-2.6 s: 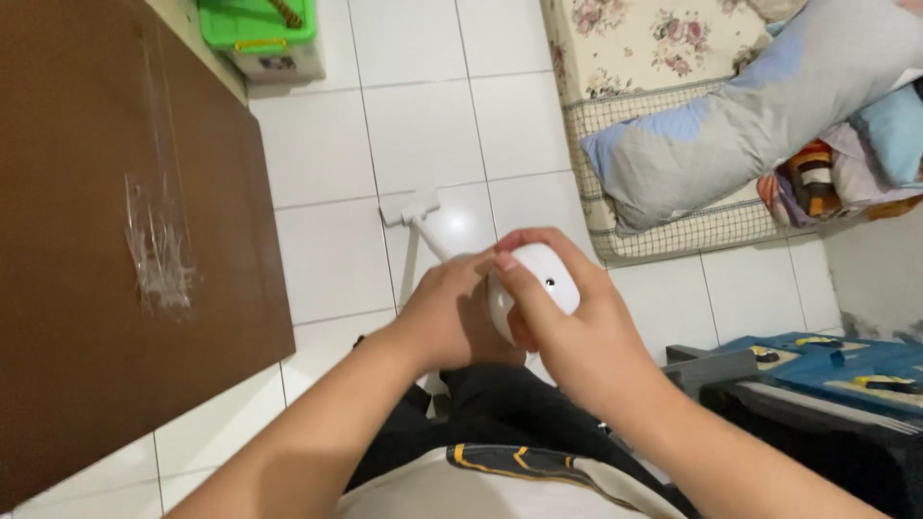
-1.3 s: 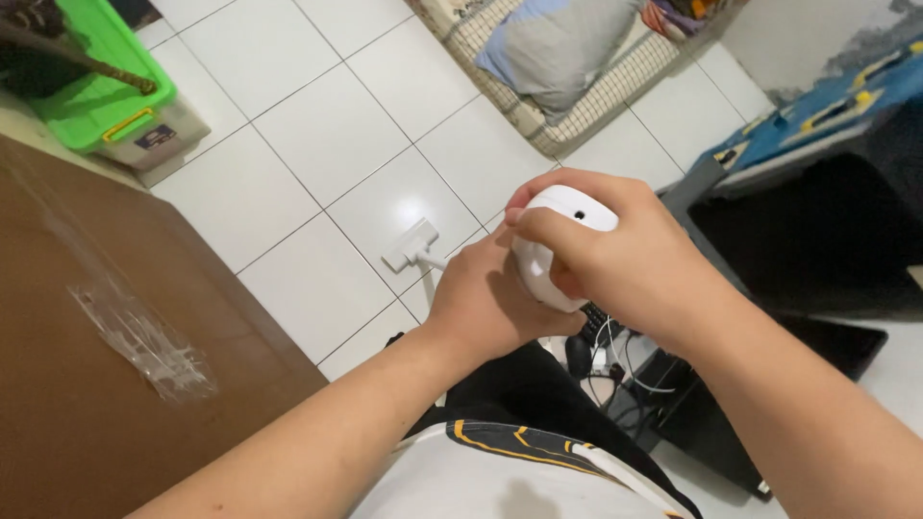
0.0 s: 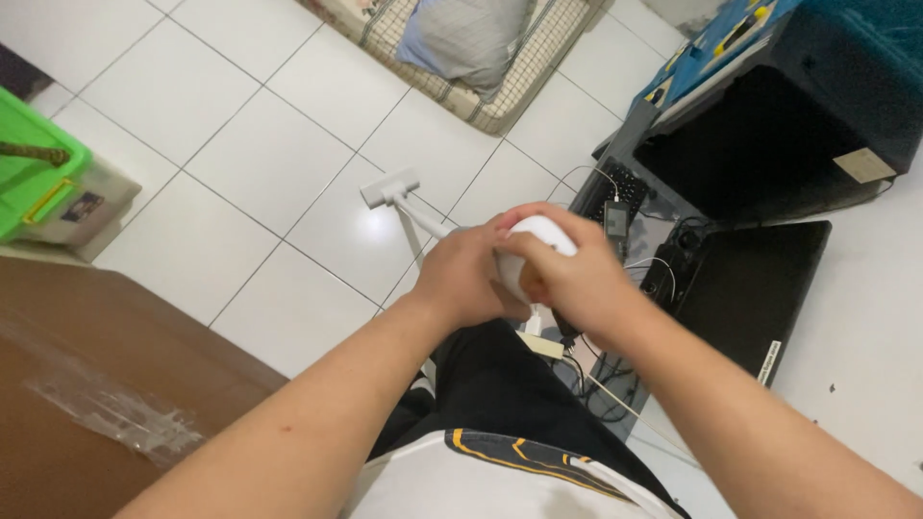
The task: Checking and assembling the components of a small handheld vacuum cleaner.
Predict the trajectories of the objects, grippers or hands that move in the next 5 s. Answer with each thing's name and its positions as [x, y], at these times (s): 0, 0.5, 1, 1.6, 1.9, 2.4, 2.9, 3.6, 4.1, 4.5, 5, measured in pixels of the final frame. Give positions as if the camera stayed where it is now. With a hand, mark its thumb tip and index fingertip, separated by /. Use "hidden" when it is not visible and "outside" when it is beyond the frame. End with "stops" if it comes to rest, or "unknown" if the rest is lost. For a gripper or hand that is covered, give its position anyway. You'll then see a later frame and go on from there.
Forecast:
white stick vacuum cleaner: [522, 252] [509, 257] [525, 267] [509, 210] [545, 186] [539, 130] [585, 87] [610, 91] outside outside outside
left hand: [524, 314]/[528, 228] [544, 316]/[477, 197] [544, 328]/[538, 266] [524, 267]/[504, 189] [549, 251]/[527, 168] [554, 187]/[535, 127] [583, 133]/[557, 83] [599, 103]/[585, 89] outside outside outside
right hand: [505, 240]/[497, 232] [514, 227]/[504, 221] [531, 212]/[518, 223] [523, 171]/[513, 176] [563, 123]/[545, 139] [548, 105]/[539, 108] [596, 42]/[578, 53] [611, 47]/[599, 68] outside outside outside

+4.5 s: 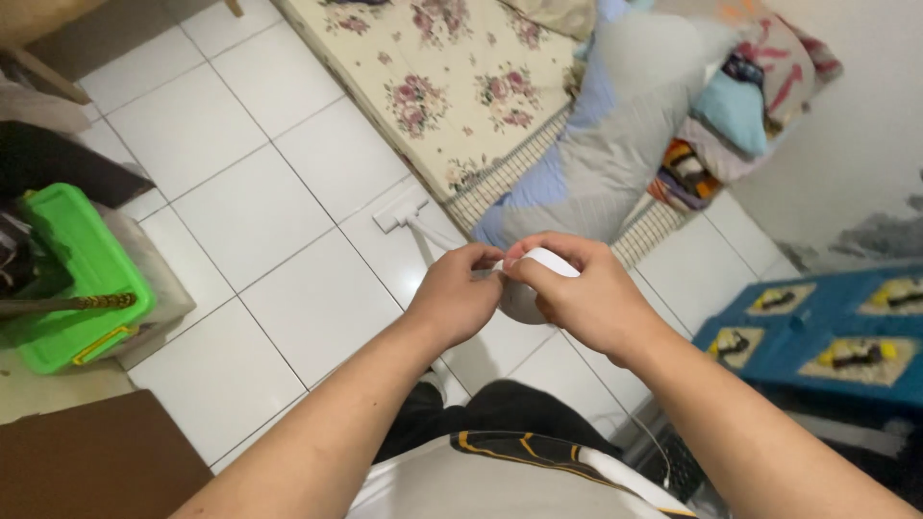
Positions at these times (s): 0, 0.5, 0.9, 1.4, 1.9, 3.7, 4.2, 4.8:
white stick vacuum cleaner: [519, 291] [495, 166] [466, 62] outside outside outside outside outside
left hand: [503, 273]/[500, 256] [474, 141]/[478, 144] [450, 39]/[454, 45] outside outside outside outside outside
right hand: [512, 266]/[508, 271] [487, 127]/[479, 136] [461, 3]/[451, 20] outside outside unknown

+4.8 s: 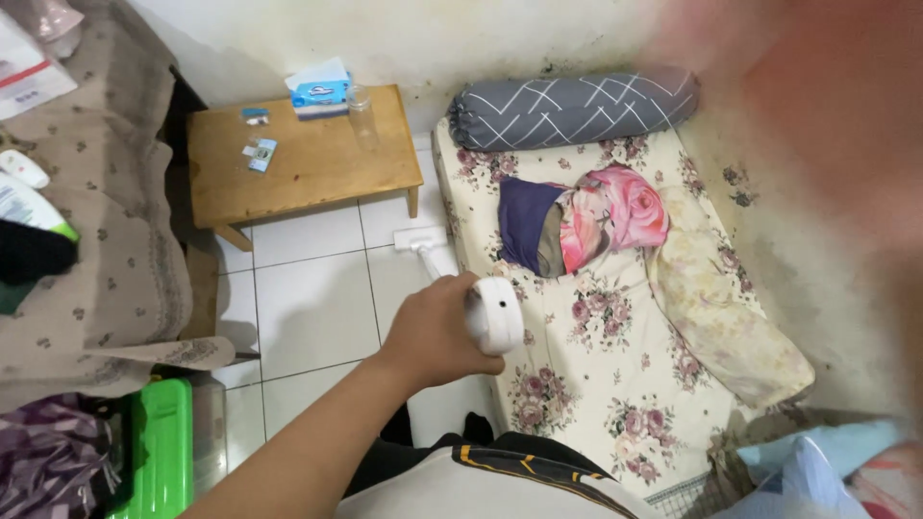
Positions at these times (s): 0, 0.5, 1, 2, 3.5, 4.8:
white stick vacuum cleaner: [487, 314] [513, 295] [523, 298] [522, 315] [543, 335] [383, 385]
left hand: [500, 364]/[483, 299] [526, 351]/[496, 304] [543, 371]/[511, 319] [542, 365]/[516, 290] [525, 376]/[519, 324] [351, 339]/[392, 335]
right hand: [628, 84]/[584, 107] [498, 293]/[497, 260] [504, 282]/[492, 276] [519, 287]/[511, 289] [579, 278]/[569, 291] [368, 326]/[357, 337]

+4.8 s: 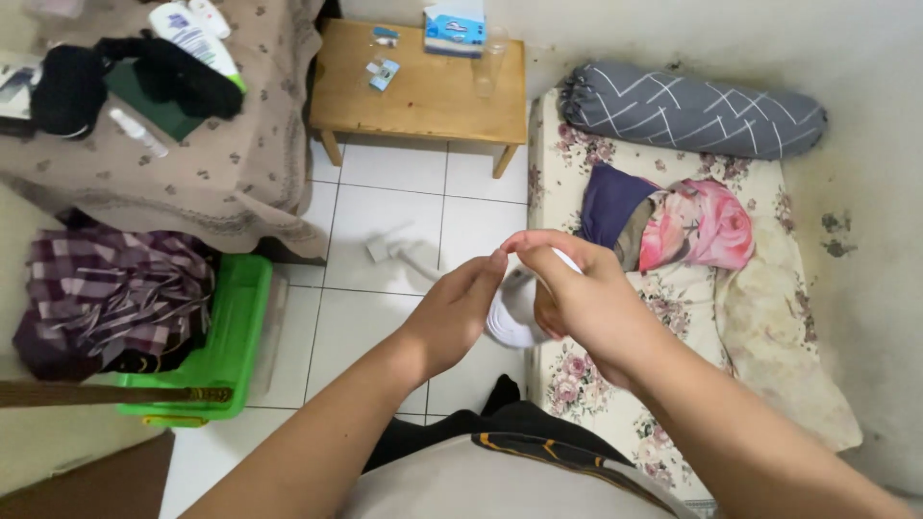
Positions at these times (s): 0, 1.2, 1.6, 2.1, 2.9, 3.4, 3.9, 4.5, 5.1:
white stick vacuum cleaner: [513, 310] [498, 316] [518, 322] [496, 303] [494, 303] [495, 301] [479, 288] [481, 286] [473, 287]
left hand: [499, 260]/[517, 272] [499, 324]/[478, 296] [520, 342]/[505, 304] [503, 322]/[486, 281] [475, 258]/[494, 272] [476, 276]/[486, 290] [479, 277]/[488, 280] [466, 270]/[477, 307] [453, 264]/[475, 274]
right hand: [526, 251]/[507, 259] [505, 276]/[496, 279] [529, 287]/[523, 288] [507, 272]/[498, 274] [495, 257]/[481, 264] [505, 260]/[490, 267] [490, 271]/[482, 277] [491, 264]/[481, 266] [483, 249]/[473, 260]

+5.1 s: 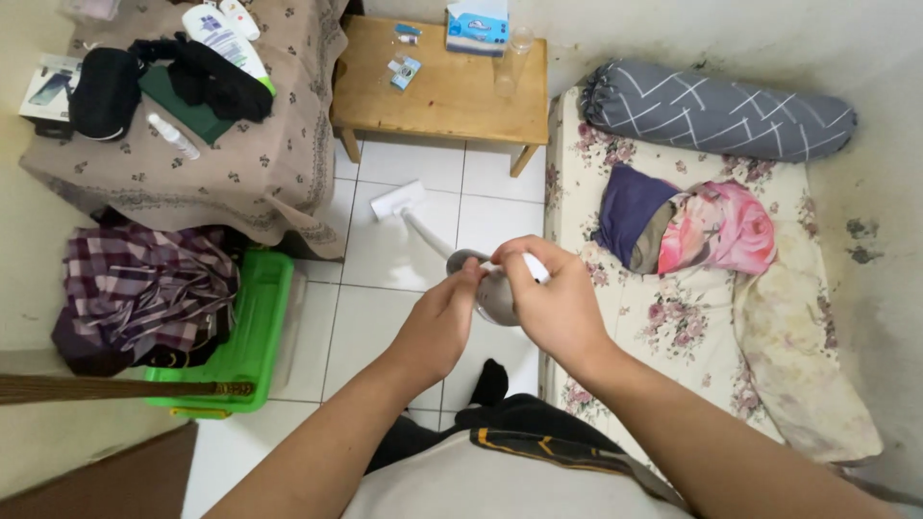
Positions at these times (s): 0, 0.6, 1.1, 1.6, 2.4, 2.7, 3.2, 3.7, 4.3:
white stick vacuum cleaner: [493, 291] [498, 310] [513, 312] [481, 286] [486, 307] [490, 317] [487, 341] [494, 334] [512, 306]
left hand: [473, 268]/[494, 278] [484, 277]/[497, 284] [483, 276]/[499, 294] [459, 283]/[477, 270] [470, 309]/[475, 275] [476, 327]/[479, 287] [511, 404]/[483, 328] [527, 403]/[502, 323] [541, 372]/[514, 290]
right hand: [505, 254]/[494, 265] [499, 266]/[488, 279] [517, 252]/[502, 274] [488, 250]/[474, 267] [476, 257]/[466, 274] [487, 272]/[475, 291] [476, 297]/[468, 317] [488, 278]/[482, 300] [526, 258]/[511, 281]

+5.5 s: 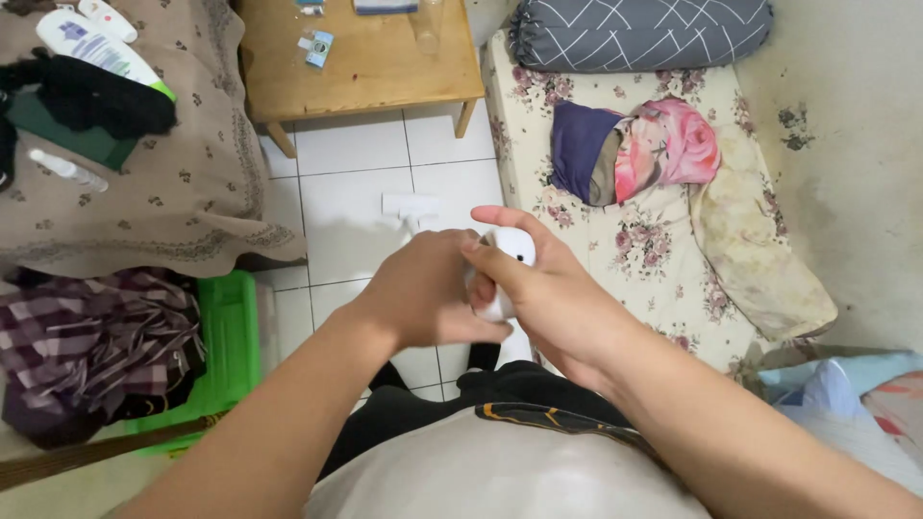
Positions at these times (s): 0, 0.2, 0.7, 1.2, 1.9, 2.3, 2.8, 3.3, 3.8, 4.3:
white stick vacuum cleaner: [493, 268] [477, 261] [486, 252] [504, 254] [495, 260] [516, 246] [480, 259] [502, 282] [521, 253] [509, 248]
left hand: [499, 338]/[470, 302] [495, 320]/[468, 279] [509, 306]/[476, 273] [519, 330]/[490, 302] [501, 332]/[469, 303] [512, 336]/[482, 293] [491, 309]/[475, 255] [509, 376]/[476, 337] [524, 345]/[500, 307] [515, 315]/[487, 288]
right hand: [468, 248]/[470, 220] [457, 262]/[473, 225] [472, 241]/[474, 200] [481, 236]/[475, 219] [474, 239]/[471, 236] [486, 226]/[487, 222] [470, 247]/[470, 242] [462, 262]/[461, 264] [488, 230]/[489, 239] [486, 235]/[484, 236]

